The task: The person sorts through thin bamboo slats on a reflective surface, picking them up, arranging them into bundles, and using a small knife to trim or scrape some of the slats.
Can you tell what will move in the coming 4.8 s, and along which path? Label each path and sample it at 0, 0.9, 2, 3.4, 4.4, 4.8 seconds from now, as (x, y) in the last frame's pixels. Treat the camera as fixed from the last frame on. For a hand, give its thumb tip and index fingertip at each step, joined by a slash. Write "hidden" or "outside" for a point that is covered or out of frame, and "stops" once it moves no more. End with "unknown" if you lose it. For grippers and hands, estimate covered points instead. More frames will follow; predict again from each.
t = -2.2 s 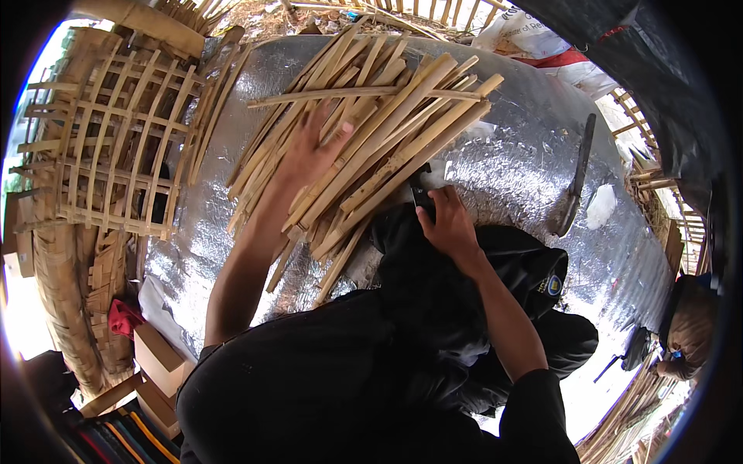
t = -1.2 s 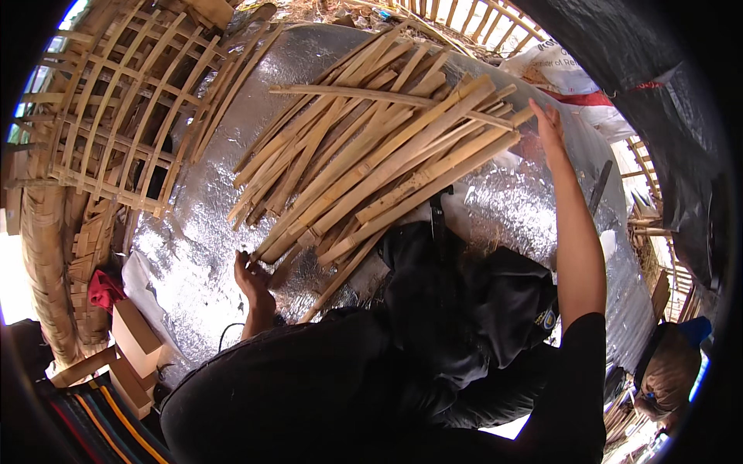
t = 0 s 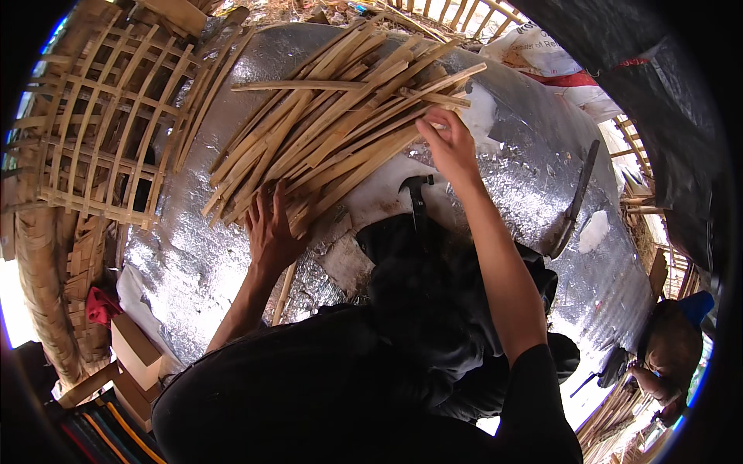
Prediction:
thin bamboo slat: (286, 288) (301, 240) (262, 76) hidden hidden hidden
left hand: (315, 228)/(282, 180) (292, 289)/(288, 276) (227, 138)/(229, 127) (358, 184)/(349, 113) (347, 204)/(339, 126) (310, 144)/(286, 102)
right hand: (418, 123)/(434, 111) (339, 177)/(318, 146) (318, 233)/(319, 189) (366, 247)/(378, 222) stops

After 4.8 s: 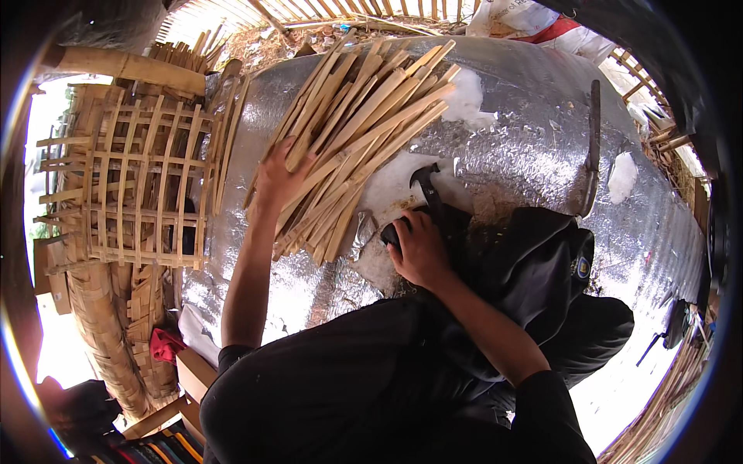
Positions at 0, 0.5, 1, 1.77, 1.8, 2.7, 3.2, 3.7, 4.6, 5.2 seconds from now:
wide flat bamboo slat: hidden hidden hidden hidden hidden (437, 145) (433, 214) (430, 215) (478, 176) (555, 133)
wide flat bamboo slat: hidden hidden hidden hidden hidden hidden (341, 129) (341, 129) (343, 110) (369, 137)
left hand: (322, 164)/(292, 133) (338, 187)/(319, 141) (297, 153)/(293, 150) (363, 194)/(356, 173) (362, 193)/(356, 172) (361, 215)/(357, 214) (311, 172)/(301, 168) (280, 160)/(269, 160) (295, 179)/(299, 182) (318, 192)/(321, 210)
right hand: (394, 246)/(398, 224) (394, 247)/(399, 225) (394, 247)/(399, 225) (393, 247)/(398, 225) (393, 246)/(398, 224) (403, 222)/(413, 198) (434, 208)/(432, 204) (433, 207)/(430, 205) (516, 155)/(508, 141) (564, 158)/(557, 142)

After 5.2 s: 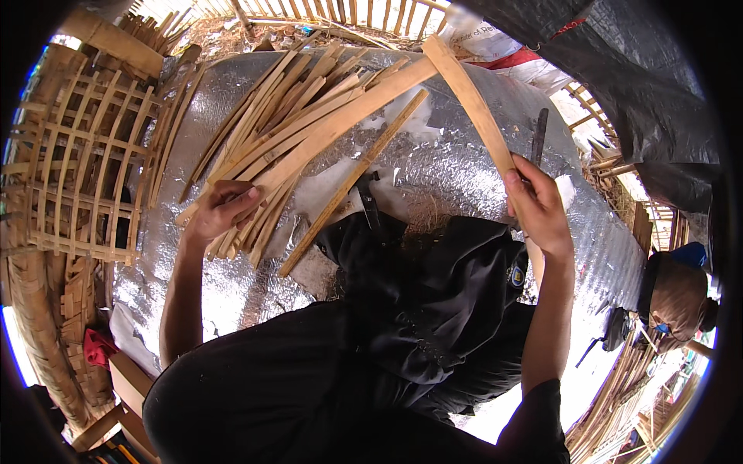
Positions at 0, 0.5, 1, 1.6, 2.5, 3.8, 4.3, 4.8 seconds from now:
wide flat bamboo slat: (499, 151) (497, 173) (511, 173) (503, 141) (355, 166) (244, 55) (215, 80) (172, 110)
wide flat bamboo slat: (313, 139) (330, 146) (353, 121) (342, 140) (239, 229) (226, 229) (230, 240) (224, 249)
left hand: (258, 189)/(259, 208) (275, 163)/(287, 180) (286, 122)/(303, 159) (345, 71)/(369, 92) (275, 113)/(275, 159) (149, 124)/(173, 135) (146, 145)/(170, 153) (128, 169)/(154, 171)
right hand: (505, 173)/(500, 159) (497, 175)/(495, 172) (504, 80)/(494, 76) (446, 42)/(443, 29) (424, 226)/(439, 199) (442, 227)/(449, 217) (444, 227)/(448, 219) (363, 209)/(362, 183)

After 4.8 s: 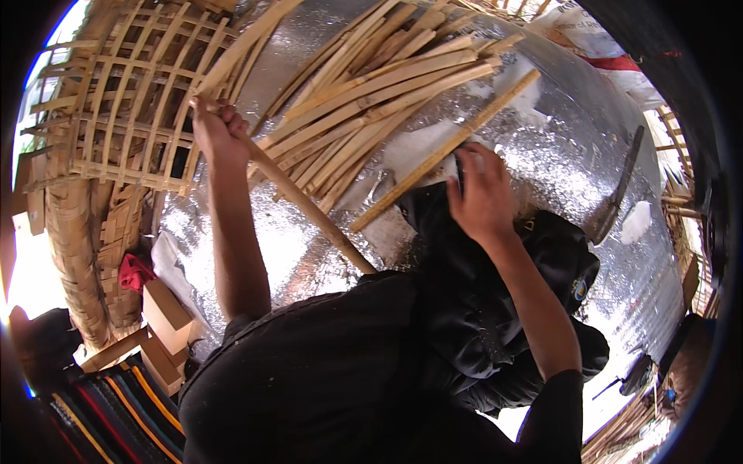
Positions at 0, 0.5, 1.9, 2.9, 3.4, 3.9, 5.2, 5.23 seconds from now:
pile of bamboo slats: (360, 99) (360, 99) (369, 118) (367, 81) stops
wide flat bamboo slat: (250, 41) (248, 48) (245, 51) outside outside (377, 9) outside outside
wide flat bamboo slat: (293, 194) (291, 192) (291, 196) (290, 180) (285, 182) (276, 181) (302, 141) (302, 140)
wide flat bamboo slat: (377, 84) (377, 84) (377, 84) (429, 55) (387, 36) (383, 37) (454, 32) (454, 31)
left hand: (192, 100)/(223, 103) (197, 102)/(225, 106) (192, 108)/(221, 111) (196, 87)/(228, 92) (187, 89)/(215, 91) (180, 92)/(204, 93) (213, 31)/(260, 42) (212, 32)/(260, 41)
right hand: (456, 179)/(461, 151) (383, 178)/(372, 154) (402, 196)/(393, 173) (403, 76)/(371, 60) (385, 55)/(349, 38) (368, 66)/(338, 42) outside outside

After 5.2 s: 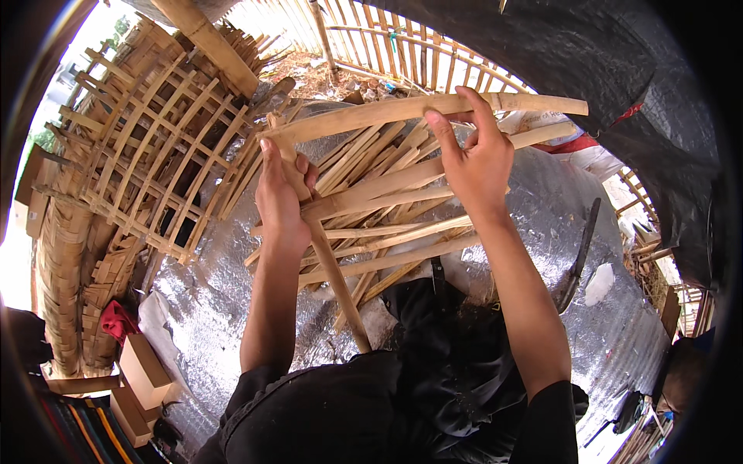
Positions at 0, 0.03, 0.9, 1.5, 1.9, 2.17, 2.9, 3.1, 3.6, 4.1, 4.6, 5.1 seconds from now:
wide flat bamboo slat: (418, 108) (418, 107) (448, 105) (426, 112) (416, 112) (413, 110) (437, 103) (444, 97) (435, 103) (429, 99) (442, 225) (442, 223)
wide flat bamboo slat: (319, 241) (319, 241) (321, 249) (323, 243) (318, 242) (313, 244) (309, 255) (308, 255) (312, 252) (297, 250) (339, 291) (339, 289)
wide flat bamboo slat: (435, 169) (435, 169) (433, 163) (435, 172) (424, 174) (421, 174) (419, 169) (419, 162) (419, 170) (416, 173) (428, 276) (432, 275)
left hand: (263, 136)/(294, 154) (262, 136)/(294, 153) (254, 140)/(277, 145) (262, 139)/(289, 145) (256, 142)/(291, 152) (250, 145)/(283, 155) (247, 153)/(262, 159) (245, 152)/(260, 158) (249, 148)/(273, 160) (246, 128)/(269, 150) (337, 208)/(346, 237) (339, 207)/(348, 237)
right hand: (430, 116)/(459, 94) (430, 116)/(458, 94) (409, 122)/(441, 100) (419, 126)/(449, 102) (412, 126)/(454, 101) (408, 126)/(452, 101) (388, 133)/(421, 100) (392, 131)/(423, 97) (401, 131)/(428, 97) (407, 128)/(434, 95) (437, 240)/(459, 221) (430, 273)/(456, 242)

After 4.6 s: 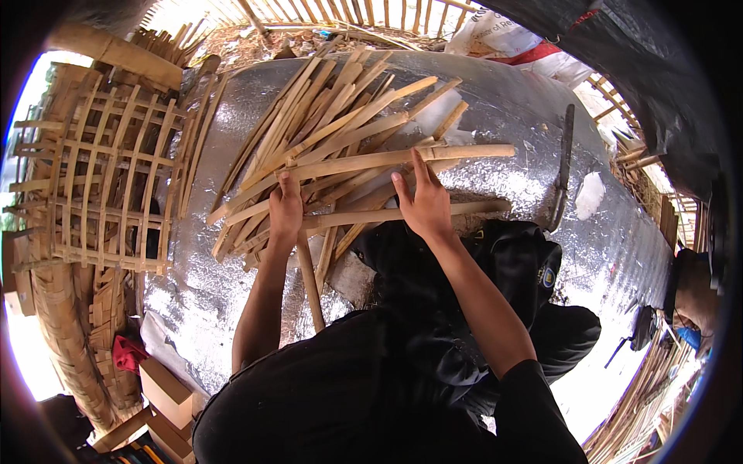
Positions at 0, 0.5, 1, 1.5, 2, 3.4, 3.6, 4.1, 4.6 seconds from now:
left hand: (281, 170)/(301, 196) (284, 168)/(304, 196) (288, 168)/(306, 187) (296, 169)/(302, 174) (298, 171)/(294, 178) (235, 186)/(229, 179) (238, 185)/(236, 183) (239, 181)/(240, 177) (240, 178)/(234, 177)
right hand: (396, 176)/(416, 149) (397, 213)/(417, 173) (393, 222)/(399, 195) (396, 224)/(396, 205) (399, 216)/(388, 201) (401, 219)/(400, 194) (400, 219)/(401, 194) (401, 218)/(404, 192) (402, 217)/(407, 192)

